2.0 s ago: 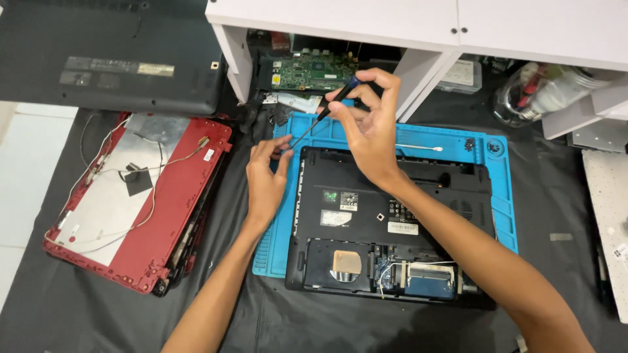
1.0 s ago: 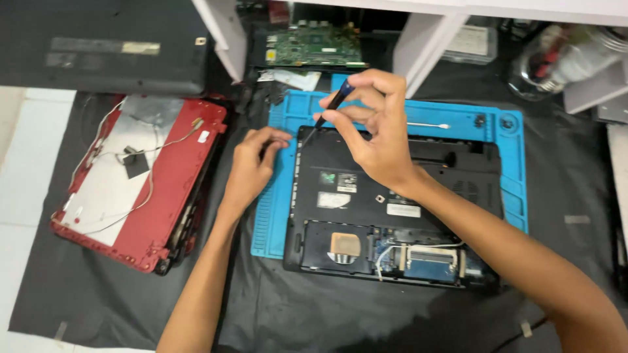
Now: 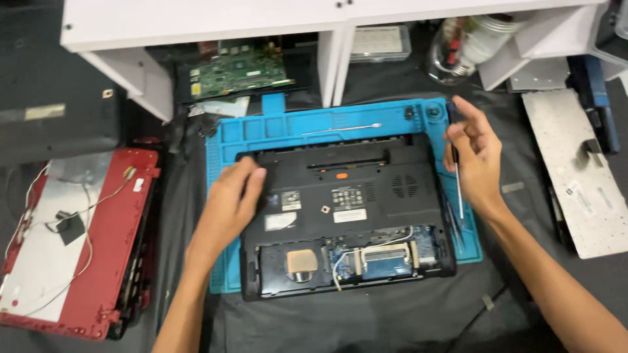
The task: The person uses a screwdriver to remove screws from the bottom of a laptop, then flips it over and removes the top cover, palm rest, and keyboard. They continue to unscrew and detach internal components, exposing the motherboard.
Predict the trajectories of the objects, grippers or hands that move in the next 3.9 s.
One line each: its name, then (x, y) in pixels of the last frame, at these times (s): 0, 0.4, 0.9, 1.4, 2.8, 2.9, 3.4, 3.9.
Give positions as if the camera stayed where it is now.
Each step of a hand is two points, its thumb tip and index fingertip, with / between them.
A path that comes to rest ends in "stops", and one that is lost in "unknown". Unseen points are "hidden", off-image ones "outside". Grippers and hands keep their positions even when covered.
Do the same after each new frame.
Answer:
dark blue-handled screwdriver: (455, 157) (493, 171) (500, 167) (496, 169) (444, 217) stops
left hand: (262, 172)/(251, 179) (421, 138)/(417, 131) (431, 112)/(436, 108) (418, 116)/(427, 109) (315, 160)/(314, 150) (313, 153)/(315, 145) (325, 147)/(317, 146) (344, 139)/(329, 128)
right hand: (453, 129)/(456, 101) (474, 144)/(476, 119) (472, 142)/(475, 115) (473, 141)/(479, 114) (420, 264)/(409, 267) (388, 311)/(367, 314) (352, 314)/(328, 296) (351, 298)/(332, 294)

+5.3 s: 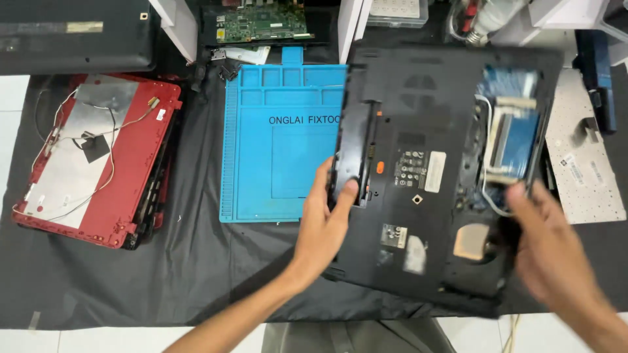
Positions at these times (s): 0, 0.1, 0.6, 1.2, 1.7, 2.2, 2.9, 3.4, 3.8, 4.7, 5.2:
black Acer laptop: (437, 176) (432, 165) (382, 107) (388, 90) (379, 95) (371, 151) (367, 182) (371, 183) (375, 179) (382, 169) (382, 179)
gray palm rest cover: hidden hidden hidden hidden hidden hidden (370, 206) (372, 208) (372, 200) (379, 185) (379, 195)
left hand: (354, 184)/(347, 160) (357, 193)/(340, 165) (352, 187)/(355, 167) (348, 97)/(351, 63) (361, 90)/(347, 48) (380, 173)/(352, 102) (354, 244)/(348, 165) (378, 249)/(347, 150) (385, 258)/(351, 143) (243, 137)/(249, 143) (248, 146)/(254, 140)
right hand: (512, 188)/(493, 180) (527, 156)/(499, 157) (414, 60)/(422, 48) (377, 100)/(380, 66) (501, 73)/(477, 53) (479, 142)/(469, 130) (496, 140)/(439, 147) (460, 158)/(453, 142) (458, 141)/(442, 147) (460, 153)/(442, 147) (445, 143)/(433, 139)

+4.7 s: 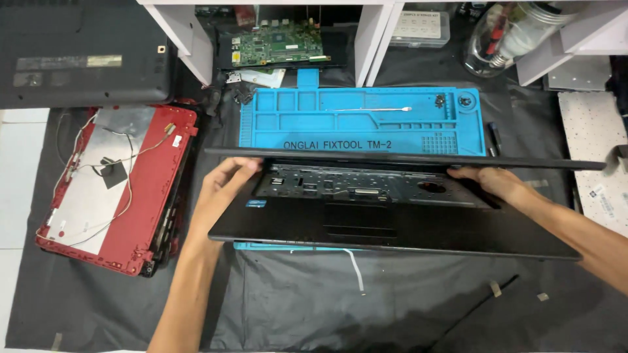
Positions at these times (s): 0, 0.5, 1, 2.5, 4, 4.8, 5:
black Acer laptop: (388, 193) (388, 202) (387, 203) (378, 220) (376, 206) stops
gray palm rest cover: (385, 210) (386, 220) (381, 222) (379, 251) (384, 275) hidden hidden
left hand: (249, 164)/(255, 169) (255, 171)/(261, 165) (256, 174)/(261, 162) (256, 173)/(266, 151) (261, 180)/(266, 147) (258, 176)/(267, 145) (254, 178)/(269, 147)
right hand: (468, 176)/(450, 170) (453, 166)/(441, 161) (460, 160)/(442, 160) (460, 173)/(447, 160) (465, 189)/(465, 161) (461, 229)/(472, 197) (459, 227)/(469, 197)

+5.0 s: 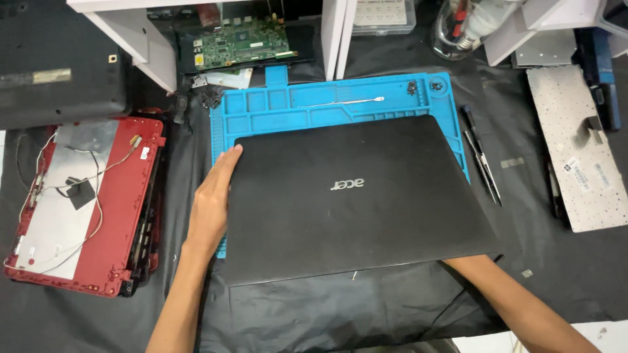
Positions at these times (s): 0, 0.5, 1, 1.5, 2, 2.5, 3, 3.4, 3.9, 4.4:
black Acer laptop: (355, 198) (355, 196) (357, 193) (364, 193) (351, 196) (342, 195) (343, 191) (340, 195) (338, 181) (336, 158)
left hand: (224, 182)/(235, 148) (225, 181)/(233, 145) (222, 186)/(237, 147) (228, 172)/(238, 146) (239, 164)/(233, 144) (240, 174)/(234, 155) (286, 187)/(282, 180) (314, 171)/(305, 160) (312, 157)/(280, 157) (312, 147)/(254, 148)
right hand: (438, 212)/(445, 181) (440, 207)/(444, 186) (421, 208)/(425, 185) (412, 210)/(414, 189) (396, 195)/(403, 174) (379, 183)/(405, 163) (366, 219)/(381, 206) (363, 205)/(379, 181) (372, 155)/(389, 137) (381, 72)/(385, 57)

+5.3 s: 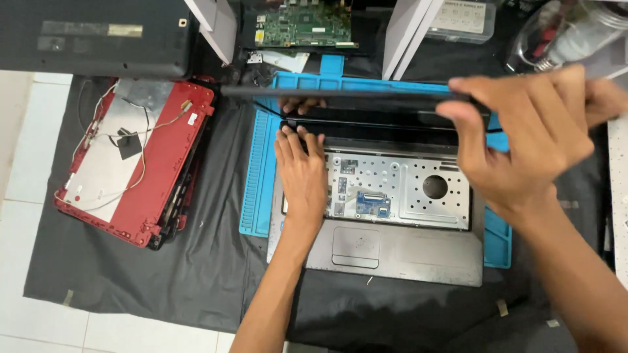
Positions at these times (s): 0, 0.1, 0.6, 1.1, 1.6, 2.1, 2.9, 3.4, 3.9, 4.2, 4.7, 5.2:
black Acer laptop: (381, 167) (380, 168) (380, 159) (378, 152) (396, 158) (399, 148) (388, 139) (390, 145) (401, 145) stops
gray palm rest cover: (377, 209) (377, 209) (377, 209) (377, 209) (377, 209) (377, 209) (377, 209) (377, 209) (377, 209) (377, 209) (400, 193) (399, 192)
left hand: (321, 137)/(298, 126) (318, 137)/(299, 126) (314, 136)/(296, 127) (321, 137)/(294, 125) (322, 147)/(308, 124) (325, 146)/(311, 125) (318, 151)/(309, 126) (319, 150)/(308, 124) (302, 147)/(289, 125) (308, 152)/(294, 125) (305, 149)/(297, 123) (304, 149)/(294, 122)
right hand: (445, 108)/(465, 89) (442, 129)/(465, 112) (468, 82)/(473, 62) (472, 77)/(477, 40) (404, 81)/(400, 54) (299, 52)/(299, 37) (315, 22)/outside (328, 37)/outside (519, 138)/(521, 132) (486, 175)/(502, 154) (494, 170)/(506, 155) (493, 180)/(496, 159)

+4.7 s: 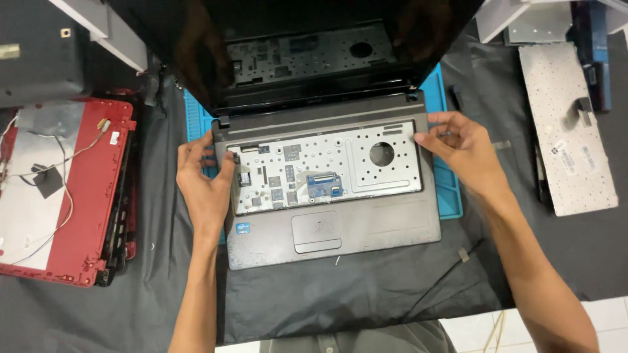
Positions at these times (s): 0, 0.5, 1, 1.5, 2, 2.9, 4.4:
gray palm rest cover: (329, 181) (324, 181) (333, 186) (333, 179) (332, 178) (457, 254) outside
left hand: (229, 155)/(214, 130) (228, 155)/(210, 129) (227, 155)/(209, 131) (228, 152)/(212, 130) (225, 150)/(212, 129) (196, 186)/(204, 129) (436, 181)/(421, 80)
right hand: (419, 138)/(429, 121) (419, 149)/(419, 128) (433, 151)/(434, 115) (450, 155)/(441, 102) (438, 151)/(429, 128) unknown

